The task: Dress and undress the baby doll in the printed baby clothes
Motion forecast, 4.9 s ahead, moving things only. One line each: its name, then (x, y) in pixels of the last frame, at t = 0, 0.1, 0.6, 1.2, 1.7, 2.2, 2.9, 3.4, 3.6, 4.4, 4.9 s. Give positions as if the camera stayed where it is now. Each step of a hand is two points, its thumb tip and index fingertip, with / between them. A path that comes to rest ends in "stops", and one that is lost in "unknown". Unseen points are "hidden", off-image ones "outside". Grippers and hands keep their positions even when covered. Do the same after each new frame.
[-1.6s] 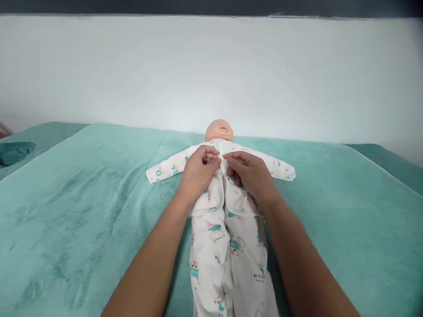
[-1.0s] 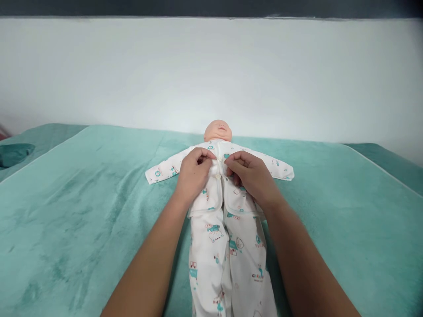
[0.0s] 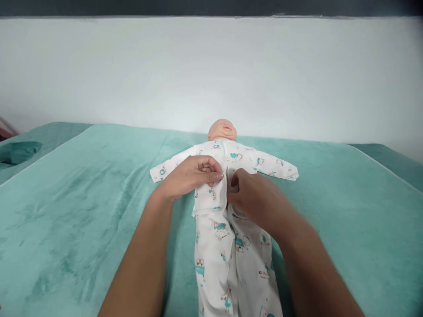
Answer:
left hand: (225, 176)/(221, 178) (225, 176)/(221, 177) (229, 174)/(224, 176) (231, 173)/(225, 176) (230, 174)/(226, 175) (231, 179)/(226, 175) (219, 182)/(223, 174) (222, 180)/(226, 173) (221, 176)/(231, 169) (212, 161)/(227, 157) (211, 160)/(226, 157)
right hand: (232, 192)/(238, 195) (231, 189)/(237, 195) (236, 171)/(242, 182) (230, 172)/(236, 186) (229, 180)/(231, 179) (227, 184)/(233, 180) (227, 186)/(231, 181) (228, 176)/(231, 180) (229, 176)/(230, 177) (240, 169)/(224, 168) (239, 172)/(221, 175)

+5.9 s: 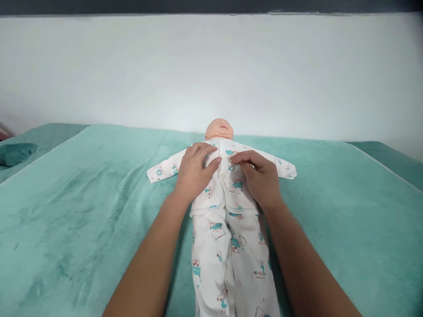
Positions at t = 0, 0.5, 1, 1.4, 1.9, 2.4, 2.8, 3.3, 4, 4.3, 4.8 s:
left hand: (217, 159)/(218, 152) (217, 171)/(226, 154) (219, 170)/(226, 153) (220, 169)/(231, 160) (211, 164)/(220, 167) (207, 164)/(226, 155) (207, 163)/(225, 149) (210, 154)/(222, 137) (204, 153)/(212, 140) (175, 171)/(175, 156) (148, 176)/(153, 164)
right hand: (245, 166)/(233, 164) (248, 161)/(242, 154) (246, 162)/(240, 154) (238, 162)/(235, 152) (245, 159)/(243, 158) (243, 156)/(247, 171) (242, 156)/(242, 165) (227, 162)/(225, 147) (231, 148)/(224, 143) (256, 164)/(257, 153) (286, 171)/(288, 165)

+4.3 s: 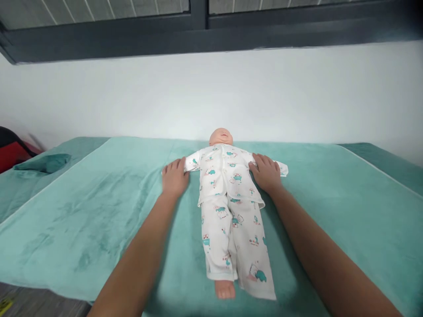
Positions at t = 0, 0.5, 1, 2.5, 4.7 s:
white printed baby shirt: (223, 172) (225, 172) (226, 174) (228, 164) (228, 164)
white printed baby pants: (233, 240) (233, 240) (233, 240) (234, 228) (233, 217)
left hand: (185, 171)/(185, 160) (163, 176)/(167, 167) (157, 172)/(162, 166) (226, 290)/(222, 259) (213, 168)/(208, 162)
right hand: (252, 164)/(253, 155) (280, 170)/(282, 165) (286, 162)/(287, 159) (245, 282)/(234, 275) (255, 176)/(254, 168)

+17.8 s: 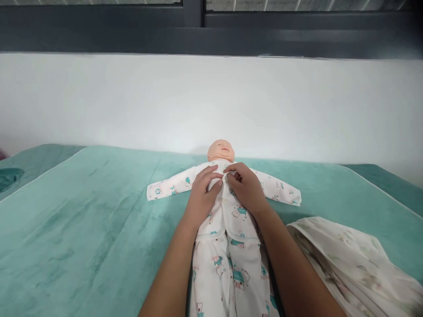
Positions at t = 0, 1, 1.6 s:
left hand: (220, 181)/(225, 178) (225, 197)/(228, 196) (228, 203)/(226, 202)
right hand: (231, 177)/(225, 174) (227, 188)/(233, 194) (233, 195)/(230, 198)

